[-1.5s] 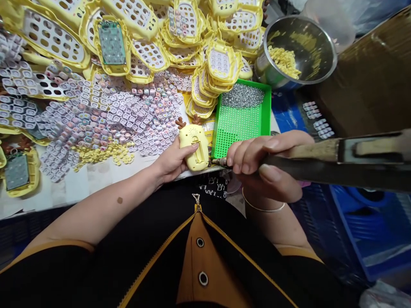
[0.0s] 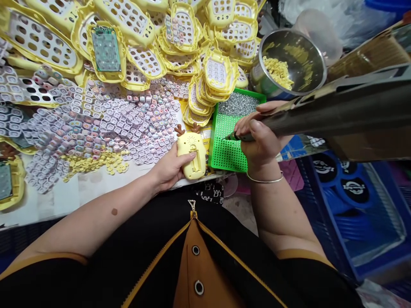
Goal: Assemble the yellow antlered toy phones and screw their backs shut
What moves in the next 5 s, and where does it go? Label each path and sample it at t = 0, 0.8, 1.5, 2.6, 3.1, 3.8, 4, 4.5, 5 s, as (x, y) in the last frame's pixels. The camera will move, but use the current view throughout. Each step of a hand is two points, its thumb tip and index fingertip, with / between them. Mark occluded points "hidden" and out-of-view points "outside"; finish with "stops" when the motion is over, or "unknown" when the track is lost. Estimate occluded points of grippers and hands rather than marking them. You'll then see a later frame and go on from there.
yellow antlered toy phone: (191, 155) (193, 156) (194, 158) (122, 186) (117, 193) (137, 199) (138, 204) outside hidden
grey electric screwdriver: (321, 111) (310, 211) (280, 220) (334, 194) (368, 178) stops
left hand: (199, 154)/(192, 138) (198, 150)/(191, 135) (198, 152)/(194, 142) (83, 148)/(135, 174) (72, 196)/(133, 166) (127, 213)/(127, 195) (129, 224)/(129, 198) outside outside
right hand: (254, 123)/(259, 113) (248, 221)/(260, 206) (198, 218)/(207, 221) unknown

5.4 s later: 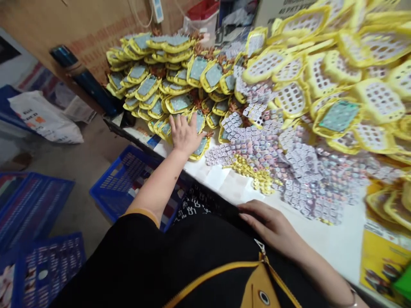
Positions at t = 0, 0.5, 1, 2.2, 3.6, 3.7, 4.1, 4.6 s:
yellow antlered back shell with circuit board: (198, 122) (199, 115) (206, 115) (317, 188) (359, 178) (362, 180) (346, 185) (342, 201)
yellow front shell with keypad: outside outside outside (318, 203) (311, 179) (311, 181) (331, 189) (328, 196)
left hand: (203, 133)/(193, 113) (206, 122)/(199, 99) (217, 116)/(210, 89) (320, 195)/(325, 190) (389, 195)/(359, 157) (394, 199)/(365, 160) (388, 212)/(370, 168) (367, 194)/(340, 182)
right hand: (241, 213)/(235, 211) (245, 207)/(238, 203) outside (410, 214)/(353, 187) (325, 198)/(310, 167) (325, 200)/(311, 167) (340, 206)/(316, 169) (354, 223)/(312, 187)

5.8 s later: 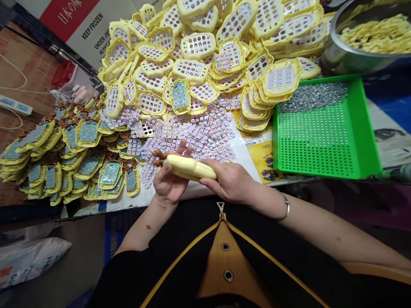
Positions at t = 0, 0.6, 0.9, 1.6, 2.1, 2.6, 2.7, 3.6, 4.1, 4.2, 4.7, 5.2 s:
yellow antlered back shell with circuit board: (190, 169) (200, 172) (207, 170) (214, 176) (214, 184) (215, 183) (215, 184) (214, 176) (220, 183) (223, 183) (241, 181) (231, 177)
yellow front shell with keypad: (191, 163) (202, 166) (206, 162) (214, 173) (213, 180) (213, 177) (214, 180) (213, 171) (219, 177) (222, 177) (240, 174) (231, 171)
left hand: (172, 163)/(181, 155) (202, 167)/(202, 156) (208, 173)/(206, 162) (212, 180)/(219, 172) (222, 190)/(224, 175) (220, 189)/(222, 177) (220, 190)/(223, 179) (210, 183)/(212, 174) (218, 195)/(222, 174) (224, 197)/(229, 171) (243, 190)/(241, 169) (236, 181)/(236, 167)
right hand: (200, 185)/(199, 165) (205, 181)/(207, 169) (218, 177)/(215, 158) (214, 180)/(214, 171) (216, 178)/(217, 178) (215, 173)/(219, 171) (212, 181)/(217, 174) (213, 177)/(221, 172) (223, 180)/(227, 174) (225, 184)/(229, 176) (251, 185)/(247, 168) (242, 182)/(234, 167)

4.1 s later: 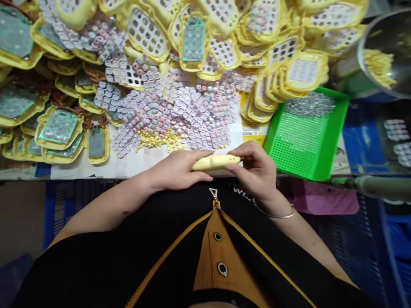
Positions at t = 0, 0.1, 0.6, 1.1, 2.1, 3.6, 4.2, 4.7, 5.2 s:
grey electric screwdriver: (382, 185) (382, 185) (382, 185) (382, 185) (382, 185) outside outside outside outside
yellow antlered back shell with circuit board: (216, 164) (220, 165) (243, 165) (238, 160) (228, 144) (253, 151) (251, 152) (250, 156) (249, 156)
yellow front shell with keypad: (216, 158) (220, 158) (245, 159) (239, 153) hidden hidden hidden hidden hidden
left hand: (210, 176)/(216, 155) (216, 179)/(223, 154) (244, 175)/(247, 154) (244, 165)/(242, 151) (238, 142)/(234, 124) (268, 147)/(262, 144) (266, 148)/(261, 143) (264, 153)/(261, 145) (265, 154)/(262, 146)
right hand: (222, 162)/(228, 156) (225, 166)/(233, 159) (249, 171)/(256, 153) (246, 167)/(246, 150) unknown

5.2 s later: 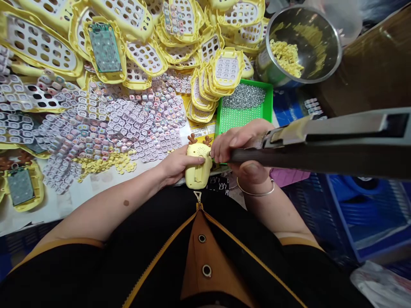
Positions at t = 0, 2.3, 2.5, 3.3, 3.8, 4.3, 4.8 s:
grey electric screwdriver: (321, 147) (310, 145) (304, 145) (381, 114) (366, 99) (374, 132) (360, 196)
yellow antlered back shell with circuit board: (198, 165) (198, 168) (197, 168) (198, 162) (199, 162) (197, 156) (194, 149)
left hand: (209, 162)/(209, 152) (211, 167)/(211, 156) (210, 164)/(211, 155) (206, 158)/(207, 150) (208, 161)/(207, 150) (204, 157)/(199, 144) (196, 141)/(192, 135)
right hand: (235, 167)/(227, 138) (245, 170)/(234, 142) (223, 168)/(217, 154) (306, 119)/(290, 106) (280, 112)/(273, 103) (337, 134)/(320, 113) (306, 209)/(288, 176)

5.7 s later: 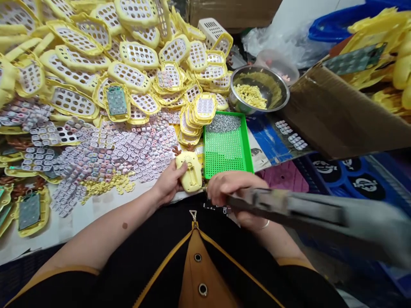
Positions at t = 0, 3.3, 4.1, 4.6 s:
grey electric screwdriver: (308, 214) (309, 202) stops
yellow antlered back shell with circuit board: (189, 171) (179, 176) (161, 200) (150, 202)
left hand: (191, 160)/(188, 159) (182, 176)/(181, 164) (164, 210)/(163, 187) (155, 212)/(157, 184)
right hand: (255, 235)/(234, 191) (310, 267)/(285, 192) (165, 222)/(158, 194) (156, 227)/(150, 195)

